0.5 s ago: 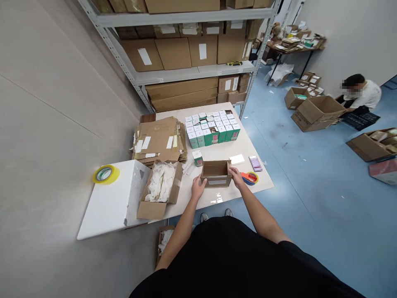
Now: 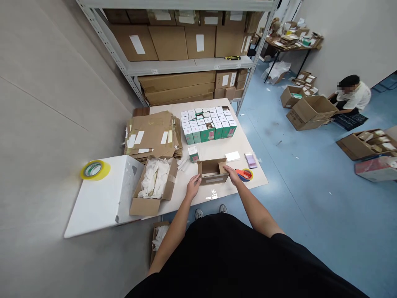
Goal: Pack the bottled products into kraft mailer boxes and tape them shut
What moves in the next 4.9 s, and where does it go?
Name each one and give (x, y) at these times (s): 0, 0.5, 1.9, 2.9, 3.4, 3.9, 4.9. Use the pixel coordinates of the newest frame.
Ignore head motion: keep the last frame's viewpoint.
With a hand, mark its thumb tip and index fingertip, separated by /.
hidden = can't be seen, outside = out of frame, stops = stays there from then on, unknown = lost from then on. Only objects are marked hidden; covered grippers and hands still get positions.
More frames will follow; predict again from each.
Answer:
orange and blue tape dispenser: (244, 175) (244, 175) (244, 175) (244, 175) (243, 172) (241, 173) (220, 170)
right hand: (225, 167)/(222, 166) (225, 171)/(223, 167) (225, 174)/(225, 168) (222, 174)/(221, 167) (241, 170)/(241, 164) (239, 177)/(240, 174) (220, 174)/(219, 169)

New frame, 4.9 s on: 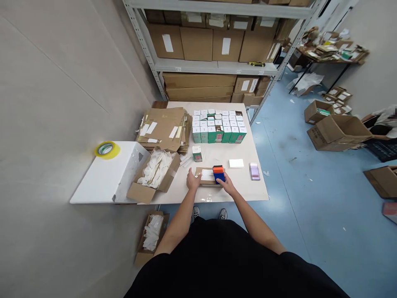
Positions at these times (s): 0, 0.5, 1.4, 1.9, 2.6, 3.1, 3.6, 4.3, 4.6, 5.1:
orange and blue tape dispenser: (219, 174) (218, 175) (220, 182) (220, 181) (222, 181) (221, 179) (222, 180) (217, 174) (215, 173) (211, 173)
left hand: (201, 174)/(193, 169) (210, 165)/(210, 165) (222, 172)/(225, 170) (222, 173)/(225, 169) (220, 171)/(223, 170) (220, 168)/(222, 170) (212, 165)/(216, 159) (194, 168)/(196, 163) (192, 171)/(193, 167) (191, 174)/(191, 169)
right hand: (217, 179)/(217, 173) (215, 181)/(216, 175) (218, 192)/(219, 185) (218, 193)/(219, 186) (219, 192)/(220, 185) (219, 191)/(219, 183) (220, 191)/(219, 181) (218, 180)/(217, 175) (216, 177)/(218, 175) (207, 175)/(216, 173)

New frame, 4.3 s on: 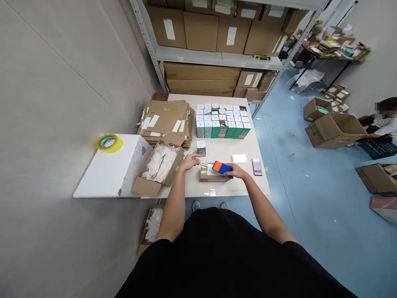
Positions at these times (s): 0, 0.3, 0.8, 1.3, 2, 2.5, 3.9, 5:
small kraft mailer box: (211, 173) (211, 173) (211, 173) (213, 174) (213, 174) (215, 171) stops
orange and blue tape dispenser: (222, 169) (220, 168) (215, 168) (214, 169) (215, 168) (238, 168) (252, 180) (250, 182)
left hand: (200, 163)/(201, 158) (198, 166)/(198, 161) (195, 168)/(196, 164) (202, 173)/(200, 169) (204, 177)/(205, 164) stops
right hand: (224, 175)/(223, 170) (222, 172)/(224, 169) (212, 169)/(221, 168) (212, 170)/(220, 168) (212, 170)/(220, 168) (237, 170)/(243, 169) (242, 176)/(241, 176) (229, 169)/(231, 170)

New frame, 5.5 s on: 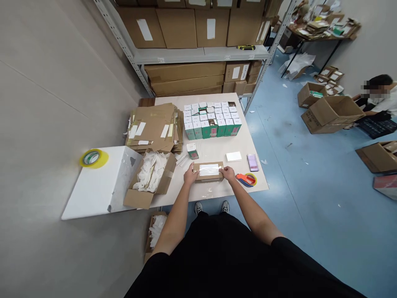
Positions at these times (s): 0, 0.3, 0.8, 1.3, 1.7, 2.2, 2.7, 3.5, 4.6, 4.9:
small kraft mailer box: (208, 171) (209, 170) (211, 174) (211, 171) (211, 170) (211, 172) (214, 169) (191, 180) (180, 187) (182, 183)
left hand: (199, 171)/(193, 163) (196, 167)/(189, 163) (204, 182)/(199, 173) unknown
right hand: (220, 170)/(223, 171) (222, 167)/(224, 168) (223, 178)/(223, 173) (229, 171)/(225, 173) (222, 169)/(220, 166) (218, 182)/(221, 166) (220, 169)/(220, 157) (190, 169)/(189, 164) (162, 156)/(162, 156) (168, 153)/(167, 152)

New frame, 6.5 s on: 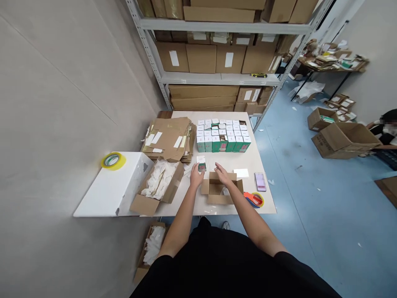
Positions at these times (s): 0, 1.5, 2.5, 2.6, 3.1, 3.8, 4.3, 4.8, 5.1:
small kraft mailer box: (221, 189) (221, 189) (226, 189) (226, 189) (205, 192) (182, 192) (181, 195) (184, 192) (189, 189)
green and white product carton: (202, 164) (216, 165) (218, 189) (217, 189) (207, 189) stops
left hand: (202, 171)/(199, 163) (202, 164)/(202, 161) (221, 203)/(216, 193) (220, 201)/(217, 196) (204, 205)/(204, 205) (182, 205)/(182, 206) (183, 207)/(183, 207) (185, 206)/(185, 207) (189, 203)/(190, 203)

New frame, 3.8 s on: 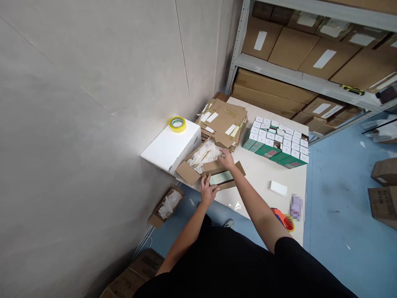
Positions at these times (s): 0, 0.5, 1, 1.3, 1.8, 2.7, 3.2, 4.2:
small kraft mailer box: (221, 176) (218, 178) (222, 177) (228, 177) (249, 182) (253, 188) (251, 187) (250, 187)
clear plastic cushioning piece: hidden (213, 150) (217, 148) (223, 151) (249, 176) (247, 184) stops
left hand: (218, 188)/(217, 188) (217, 190)/(217, 190) (219, 190)/(218, 191) (224, 189)/(224, 190) (243, 193)/(243, 192) (241, 197)/(240, 182) (239, 201)/(240, 186) (242, 188)/(243, 172)
right hand: (218, 157)/(217, 150) (213, 153)/(215, 148) (220, 150)/(218, 150) (232, 152)/(228, 151) (261, 186)/(258, 179) (271, 199)/(275, 191) (261, 203)/(264, 190) (258, 197)/(267, 193)

